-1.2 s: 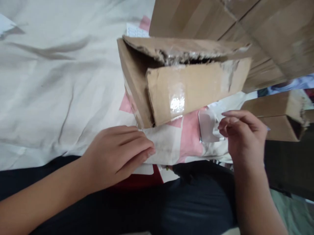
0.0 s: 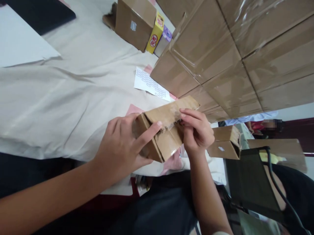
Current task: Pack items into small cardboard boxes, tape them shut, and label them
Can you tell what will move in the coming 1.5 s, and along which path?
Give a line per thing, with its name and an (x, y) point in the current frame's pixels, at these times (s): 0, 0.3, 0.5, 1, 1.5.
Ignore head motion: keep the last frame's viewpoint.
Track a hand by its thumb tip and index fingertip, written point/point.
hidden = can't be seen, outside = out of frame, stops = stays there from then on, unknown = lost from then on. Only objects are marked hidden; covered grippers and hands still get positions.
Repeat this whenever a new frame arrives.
small cardboard box with torn seam: (167, 127) (166, 127) (166, 127) (166, 125) (163, 104)
strip of clear tape: (177, 117) (172, 120) (172, 121) (180, 123) (173, 105)
left hand: (153, 149)/(159, 125) (148, 149)/(156, 128) (150, 148)/(154, 127) (149, 147)/(152, 122) (145, 136)/(154, 112)
right hand: (188, 124)/(180, 119) (184, 128)/(174, 122) (181, 132)/(171, 125) (204, 162)/(186, 145) (189, 135)/(193, 130)

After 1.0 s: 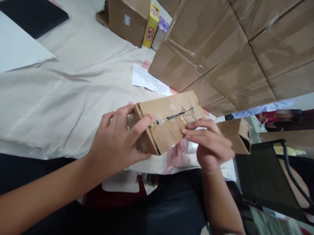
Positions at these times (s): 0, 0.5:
small cardboard box with torn seam: (167, 121) (162, 99)
strip of clear tape: (180, 117) (171, 98)
left hand: (149, 145)/(149, 118) (144, 133)/(149, 107)
right hand: (207, 158)/(186, 140) (193, 131)/(197, 126)

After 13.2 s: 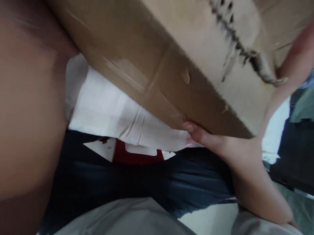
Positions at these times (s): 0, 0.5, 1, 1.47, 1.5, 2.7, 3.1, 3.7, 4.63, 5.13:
small cardboard box with torn seam: (177, 65) (150, 49) (144, 42) (277, 24) outside outside stops
right hand: (186, 124)/(244, 53) (183, 135)/(285, 35) (182, 123)/(275, 37) unknown

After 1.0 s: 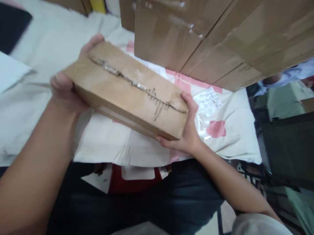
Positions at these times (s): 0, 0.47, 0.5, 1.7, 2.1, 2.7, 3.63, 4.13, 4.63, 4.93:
small cardboard box with torn seam: (129, 90) (206, 73) (233, 71) (260, 99) stops
small cardboard box with loose flaps: (69, 5) (69, 5) (69, 5) (69, 5) (69, 5) (69, 5) outside outside hidden (209, 60)
right hand: (156, 140)/(182, 94) (292, 132)/(290, 103) (307, 137)/outside (247, 127)/(242, 124) unknown

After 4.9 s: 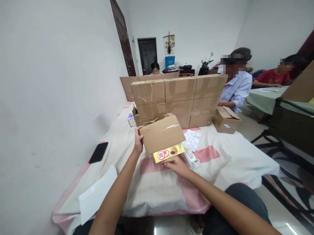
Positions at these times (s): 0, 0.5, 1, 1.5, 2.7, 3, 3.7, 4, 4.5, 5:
small cardboard box with loose flaps: (161, 133) (163, 141) stops
yellow snack box: (169, 153) (169, 154) (168, 154) (167, 155) (172, 157) (176, 163) (175, 163) (173, 163) (170, 165) (167, 170)
blank white paper sheet: (97, 195) (97, 195) outside (112, 179) (121, 166) (122, 162) stops
left hand: (142, 136)/(142, 128) (148, 150)/(145, 142) (122, 184)/(112, 183) (137, 157)/(132, 152) (138, 175)/(140, 166) (117, 206)/(111, 197) (95, 197)/(90, 198) (106, 182)/(103, 182) (101, 160)/(99, 149) (142, 156)/(138, 147)
right hand: (162, 164)/(162, 168) (175, 163)/(175, 167) (178, 158)/(174, 146) (176, 154)/(176, 142) (181, 154)/(181, 148) (183, 157)/(186, 155) (181, 160)/(183, 152) (179, 157)/(180, 152) (177, 160)/(179, 158) (179, 174)/(169, 162)

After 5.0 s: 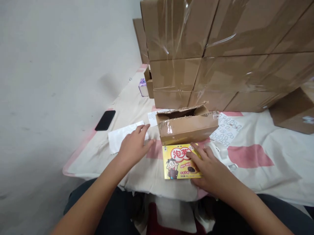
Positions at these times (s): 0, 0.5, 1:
small cardboard box with loose flaps: (186, 126) (186, 125) (192, 129)
yellow snack box: (182, 161) (178, 162) (159, 184)
left hand: (151, 140)/(147, 127) (165, 137)/(163, 127) (170, 147)/(172, 140)
right hand: (199, 176)/(186, 155) (178, 177)/(174, 151) (176, 202)/(171, 173)

